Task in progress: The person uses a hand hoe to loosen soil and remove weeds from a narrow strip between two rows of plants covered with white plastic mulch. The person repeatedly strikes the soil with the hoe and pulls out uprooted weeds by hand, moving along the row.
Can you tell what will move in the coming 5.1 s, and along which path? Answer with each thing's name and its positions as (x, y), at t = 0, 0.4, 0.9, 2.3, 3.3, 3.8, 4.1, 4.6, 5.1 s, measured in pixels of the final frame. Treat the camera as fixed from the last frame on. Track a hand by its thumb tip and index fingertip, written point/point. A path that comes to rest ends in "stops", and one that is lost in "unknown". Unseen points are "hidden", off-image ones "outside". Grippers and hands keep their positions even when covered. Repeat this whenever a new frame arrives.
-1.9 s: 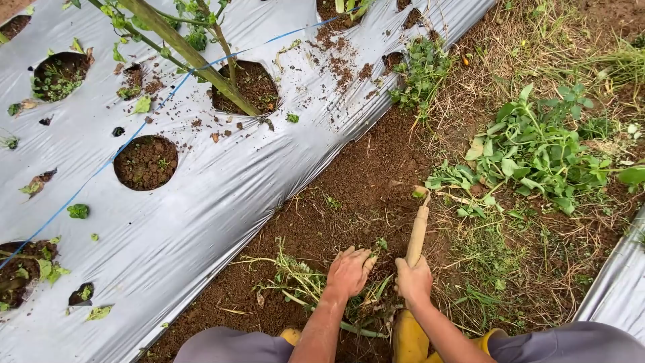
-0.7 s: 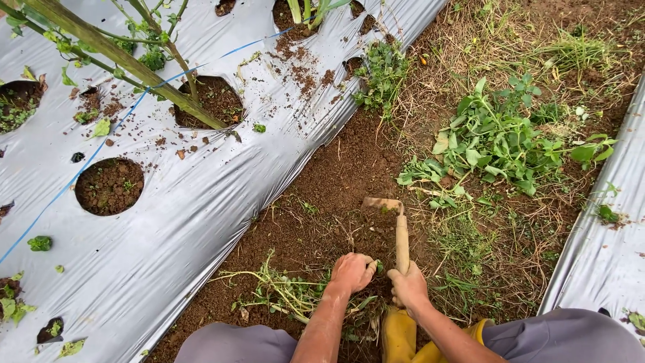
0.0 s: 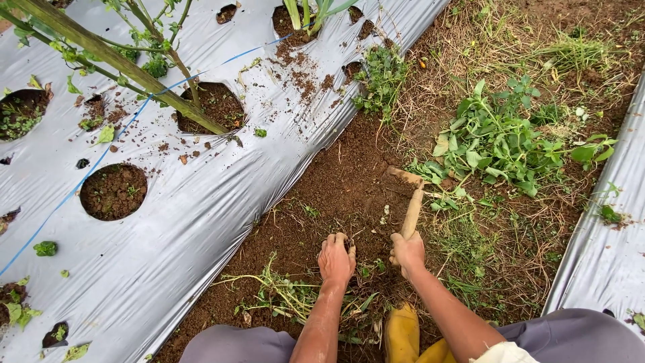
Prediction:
hand hoe with wooden handle: (412, 214) (396, 255) (406, 257) (396, 266) (403, 245) (390, 238) (382, 239) (368, 260) (369, 232)
left hand: (351, 249)/(347, 242) (349, 245)/(336, 227) (346, 260)/(346, 251) (368, 262)/(360, 272) (333, 255)/(336, 248) (330, 255)/(335, 247) (326, 250)/(341, 248) (332, 264)/(339, 229) (337, 257)/(333, 246)
right hand: (394, 240)/(400, 241) (394, 296)/(398, 289) (392, 297)/(399, 296) (382, 307)/(389, 305) (382, 276)/(390, 272) (373, 265)/(380, 263) (369, 274)/(375, 269) (373, 300)/(380, 284) (359, 270)/(364, 263)

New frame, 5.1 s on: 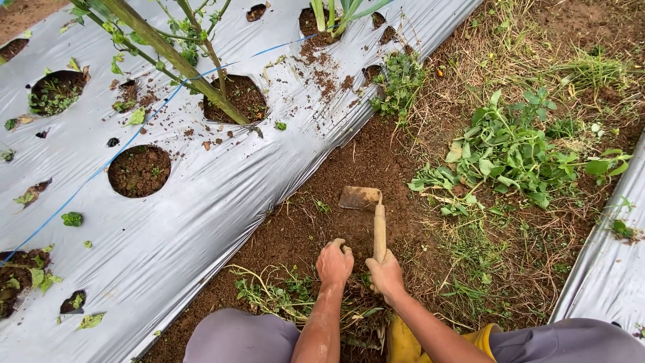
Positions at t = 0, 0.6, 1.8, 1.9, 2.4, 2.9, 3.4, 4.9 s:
hand hoe with wooden handle: (380, 228) (359, 236) (353, 213) (346, 217) (359, 242) (363, 234) (341, 226) (377, 226)
bunch of uprooted weeds with pale stems and roots: (297, 298) (297, 298) (297, 298) (297, 298) (297, 298) (297, 298) (297, 298) (344, 295)
left hand: (346, 251)/(343, 240) (329, 244)/(314, 233) (320, 241)/(316, 236) (309, 231)/(303, 230) (300, 202)/(290, 202) (304, 219)/(301, 218) (311, 234)/(306, 235) (328, 261)/(307, 281)
right hand: (368, 263)/(373, 258) (363, 277)/(366, 275) (345, 251)/(349, 244) (342, 254)/(345, 247) (369, 278)/(377, 257) (363, 273)/(366, 260) (338, 263)/(345, 251) (388, 261)/(392, 241)

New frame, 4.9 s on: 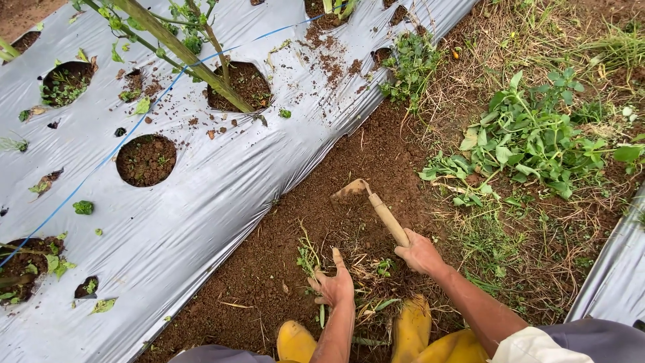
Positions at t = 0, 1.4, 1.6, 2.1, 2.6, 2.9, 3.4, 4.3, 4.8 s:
hand hoe with wooden handle: (386, 217) (416, 248) (422, 226) (413, 169) (410, 149) (422, 176) (560, 252) outside outside
bunch of uprooted weeds with pale stems and roots: (348, 285) (384, 255) (386, 224) (370, 214) (378, 219) stops
left hand: (334, 251)/(314, 271) (378, 278)/(359, 237) (371, 249)/(367, 204) (359, 213)/(358, 189) (375, 136)/(377, 136) (405, 124)/(409, 133) (490, 198)/(483, 199) (514, 274)/(511, 272) (477, 327)/(494, 313)
right hand: (396, 252)/(401, 232) (434, 290)/(436, 284) (426, 267)/(433, 266) (449, 181)/(447, 181) (446, 160)/(437, 158) (469, 200)/(452, 186) (537, 285)/(550, 302) (487, 360)/outside outside

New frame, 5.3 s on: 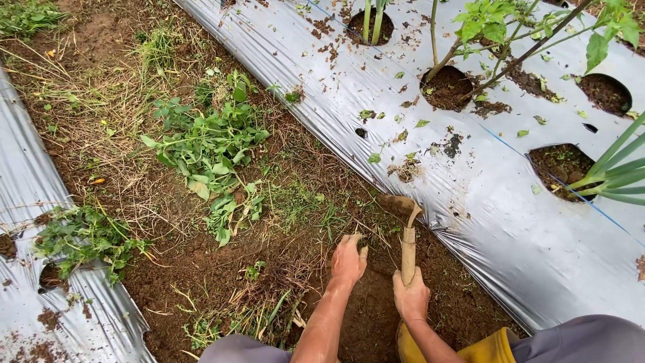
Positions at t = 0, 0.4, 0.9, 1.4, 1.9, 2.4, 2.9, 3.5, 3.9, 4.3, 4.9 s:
hand hoe with wooden handle: (408, 249) (406, 262) (402, 247) (399, 254) (411, 260) (400, 258) (397, 258) (391, 262) (393, 253) (384, 254) (364, 271)
left hand: (366, 249)/(361, 235) (353, 250)/(355, 238) (346, 250)/(349, 245) (357, 240)/(350, 234) (380, 241)/(365, 232) (366, 236)/(365, 246) (366, 238)/(363, 248) (351, 238)/(346, 247) (352, 241)/(346, 234) (347, 244)/(349, 236) (325, 251)/(320, 244)
right hand: (397, 273)/(399, 280) (389, 284)/(391, 288) (389, 268)/(392, 274) (386, 277)/(392, 280) (398, 284)/(404, 285) (390, 281)/(397, 284) (385, 283)/(391, 284) (377, 287)/(380, 292) (381, 277)/(389, 278) (375, 277)/(393, 270) (354, 299)/(358, 299)

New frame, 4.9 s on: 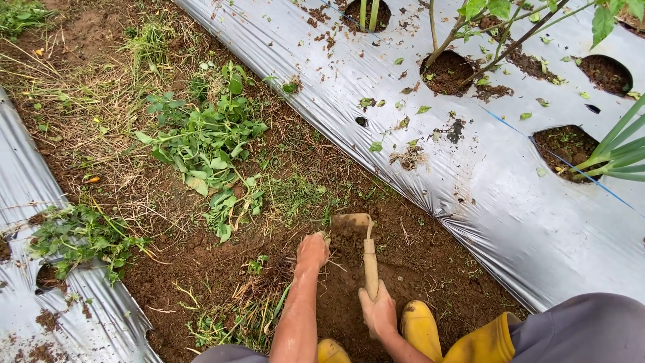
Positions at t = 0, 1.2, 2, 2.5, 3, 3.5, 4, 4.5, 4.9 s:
hand hoe with wooden handle: (370, 262) (395, 263) (338, 287) (384, 208) (375, 206) (376, 207) (357, 263) (378, 226) (368, 222)
left hand: (329, 243)/(323, 237) (349, 237)/(353, 252) (309, 257)/(311, 260) (336, 260)/(333, 258) (335, 257)/(332, 254) (325, 246)/(331, 252) (324, 246)/(330, 249) (330, 251)/(330, 242) (328, 253)/(330, 255)
right hand: (360, 290)/(364, 291) (384, 288)/(388, 288) (318, 313)/(326, 317) (372, 236)/(379, 238) (364, 233)/(371, 234) (367, 233)/(373, 237) (345, 289)/(347, 291) (370, 251)/(374, 255) (357, 247)/(361, 251)

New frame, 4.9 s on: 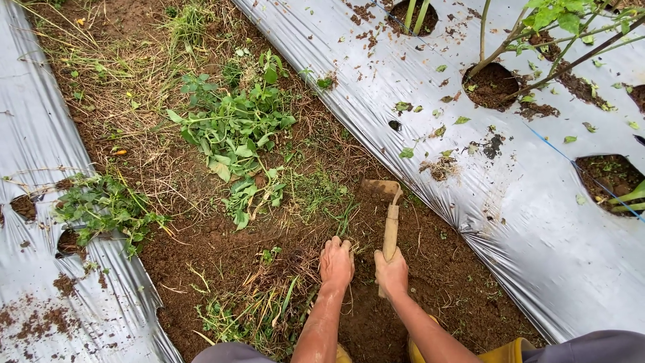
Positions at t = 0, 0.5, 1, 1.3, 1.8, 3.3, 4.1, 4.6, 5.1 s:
hand hoe with wooden handle: (391, 229) (390, 256) (406, 254) (378, 278) (373, 271) (373, 253) (382, 245) (367, 258) (375, 271)
left hand: (345, 255)/(347, 257) (348, 252)/(350, 230) (364, 275)/(368, 247) (338, 257)/(349, 252) (321, 270)/(339, 248) (345, 265)/(344, 243) (331, 266)/(338, 245) (327, 270)/(337, 251) (325, 280)/(327, 260)
right hand: (377, 253)/(380, 257) (377, 281)/(379, 286) (388, 277)/(390, 281) (359, 299)/(359, 301) (355, 293)/(356, 292) (362, 281)/(365, 281) (365, 268)/(369, 270) (352, 283)/(355, 283) (356, 296)/(361, 297)

